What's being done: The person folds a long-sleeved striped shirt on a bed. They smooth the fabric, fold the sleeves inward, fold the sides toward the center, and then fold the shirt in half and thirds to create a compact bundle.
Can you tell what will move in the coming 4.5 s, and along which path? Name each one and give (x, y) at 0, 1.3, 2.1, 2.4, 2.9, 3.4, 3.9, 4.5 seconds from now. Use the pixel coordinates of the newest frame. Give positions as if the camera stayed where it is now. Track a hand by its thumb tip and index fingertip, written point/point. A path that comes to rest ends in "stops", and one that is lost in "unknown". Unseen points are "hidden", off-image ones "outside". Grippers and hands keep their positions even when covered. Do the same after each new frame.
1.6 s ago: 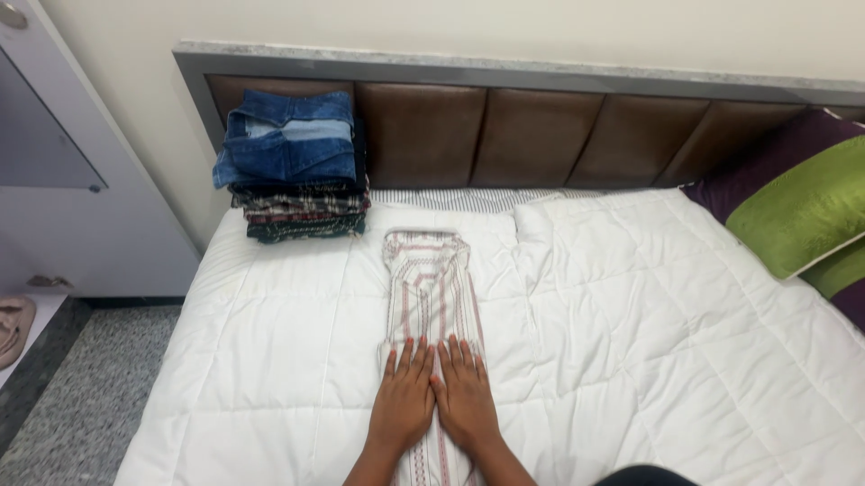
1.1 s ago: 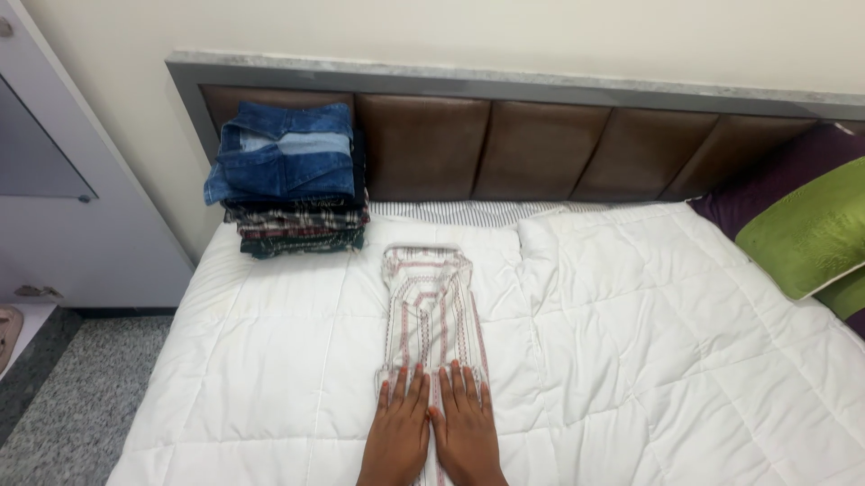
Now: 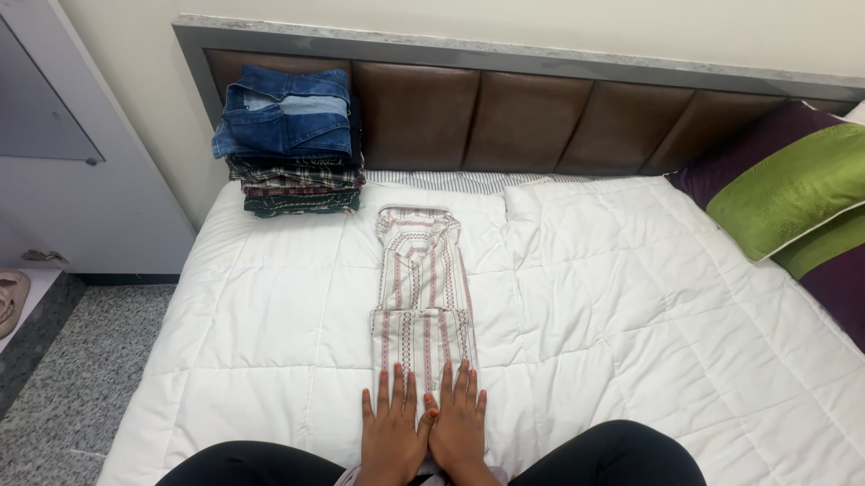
left hand: (434, 407)/(408, 371) (431, 369)/(425, 342) (440, 357)/(441, 329) (440, 360)/(442, 330) (442, 346)/(444, 315) (452, 334)/(452, 305) (453, 332)/(451, 303) (411, 316)/(405, 288)
right hand: (429, 395)/(451, 364) (420, 378)/(432, 347) (408, 401)/(429, 364) (408, 401)/(430, 364) (404, 408)/(425, 368) (401, 412)/(423, 373) (400, 408)/(425, 373) (443, 357)/(450, 339)

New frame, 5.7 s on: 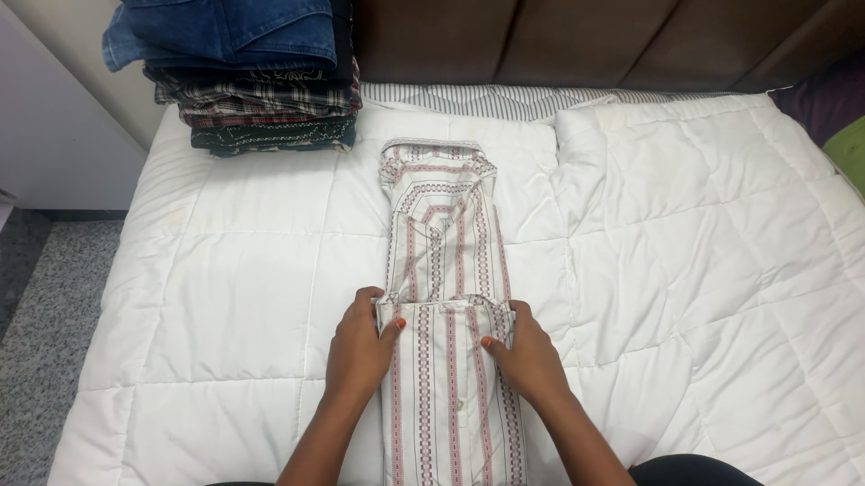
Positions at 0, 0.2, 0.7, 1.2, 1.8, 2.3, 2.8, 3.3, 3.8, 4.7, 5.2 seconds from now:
white striped shirt: (443, 313) (442, 316) (443, 318) (440, 313) (442, 320) (440, 325) (440, 325) (440, 325) (440, 325) (436, 311) (442, 355)
left hand: (399, 323)/(377, 297) (398, 321)/(373, 294) (413, 365)/(378, 340) (401, 478)/(374, 463) (403, 484)/(375, 472) (421, 389)/(436, 341) (438, 358)/(419, 313) (440, 380)/(408, 333) (408, 397)/(378, 355) (412, 423)/(375, 395) (388, 455)/(398, 444)
right hand: (485, 339)/(513, 304) (483, 342)/(516, 300) (486, 344)/(527, 319) (489, 443)/(514, 406) (493, 450)/(523, 435) (455, 387)/(467, 341) (449, 374)/(477, 331) (462, 373)/(464, 331) (481, 358)/(486, 335) (486, 372)/(516, 363) (516, 443)/(542, 402)

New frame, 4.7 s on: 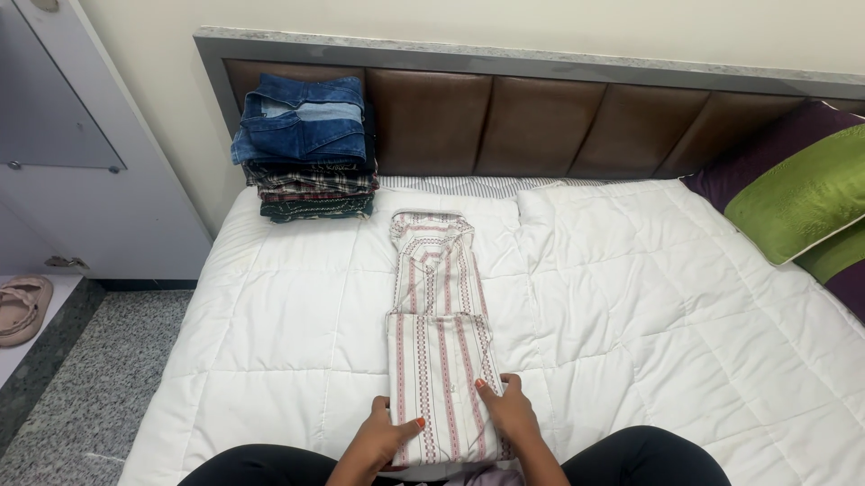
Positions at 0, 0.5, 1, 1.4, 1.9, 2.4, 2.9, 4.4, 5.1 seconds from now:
white striped shirt: (438, 332) (443, 361) (440, 363) (438, 365) (438, 365) (436, 343) (431, 284) (432, 274) (432, 274)
left hand: (420, 424)/(390, 409) (401, 453)/(409, 446) unknown
right hand: (479, 383)/(506, 381) (500, 422)/(523, 398) (517, 397)/(505, 363) (456, 405)/(454, 370) (485, 403)/(453, 372) (484, 387)/(455, 356) (460, 280)/(466, 290) (439, 271)/(444, 248) (462, 305)/(470, 282)

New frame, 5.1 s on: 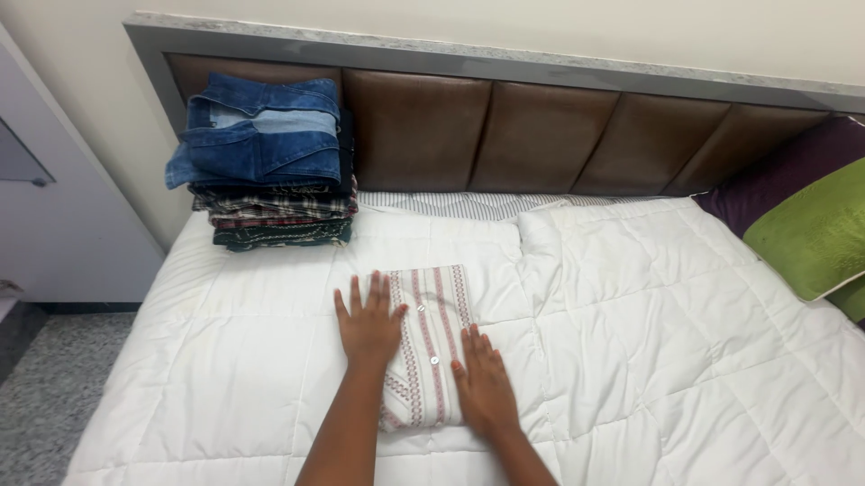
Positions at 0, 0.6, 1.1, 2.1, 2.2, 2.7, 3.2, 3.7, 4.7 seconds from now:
white striped shirt: (426, 347) (426, 347) (426, 347) (444, 421) (451, 444) stops
left hand: (406, 303)/(388, 275) (430, 294)/(436, 282) (427, 280)/(424, 262) outside outside/(461, 465) (439, 442)/(430, 390) outside/(455, 456) (452, 476)/(448, 421) (410, 416)/(444, 441)
right hand: (459, 361)/(467, 330) (418, 327)/(438, 297) (434, 376)/(454, 341) (483, 396)/(470, 377) (457, 427)/(450, 393) (450, 437)/(451, 385) outside/(487, 446) (504, 450)/(501, 435) (515, 412)/(483, 439)

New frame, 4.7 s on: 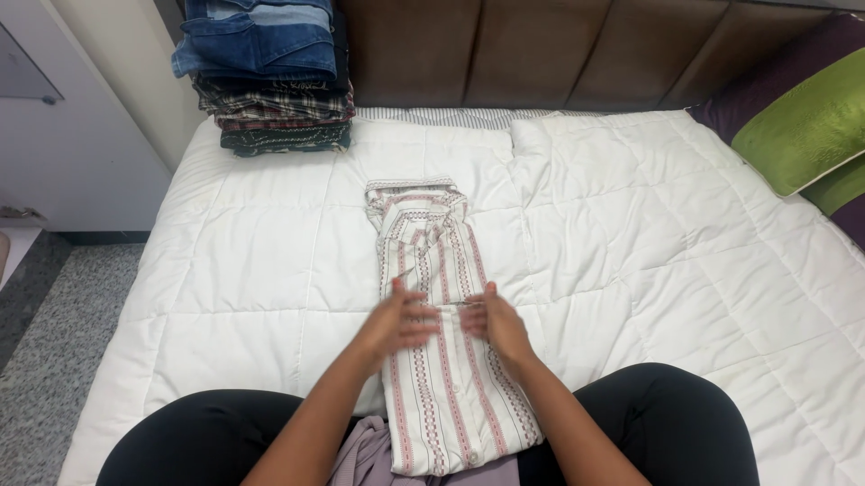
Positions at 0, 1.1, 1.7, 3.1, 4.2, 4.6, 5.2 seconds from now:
left hand: (398, 285)/(430, 312) (432, 306)/(452, 333) (392, 277)/(422, 295) (411, 291)/(431, 319) (447, 325)/(450, 319) (461, 369)/(464, 332) (434, 343)/(445, 339)
right hand: (493, 287)/(465, 314) (477, 299)/(462, 348) (508, 279)/(465, 313) (507, 281)/(480, 308) (476, 309)/(473, 311) (493, 326)/(484, 355) (497, 309)/(463, 338)

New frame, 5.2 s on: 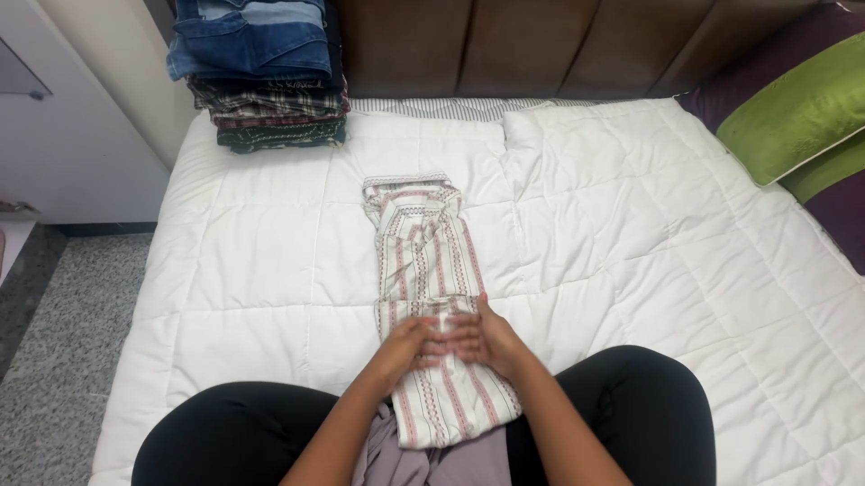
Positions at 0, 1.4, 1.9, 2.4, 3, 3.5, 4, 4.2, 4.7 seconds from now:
white striped shirt: (431, 308) (431, 308) (430, 313) (428, 295) (419, 234) (419, 245) (422, 249) (420, 265) (416, 285)
left hand: (428, 325)/(438, 321) (430, 339)/(440, 361) (404, 325)/(429, 315) (435, 317)/(444, 313) (385, 259)/(385, 267) (405, 285)/(400, 286) (403, 283)/(374, 272) (395, 289)/(373, 283) (384, 315)/(351, 286)
right hand: (487, 293)/(455, 320) (472, 311)/(457, 348) (462, 421)/(451, 388) (478, 382)/(474, 365) (405, 160)/(408, 158) (400, 179)/(398, 178) (463, 254)/(476, 257) (457, 277)/(463, 285) (462, 293)/(480, 276)

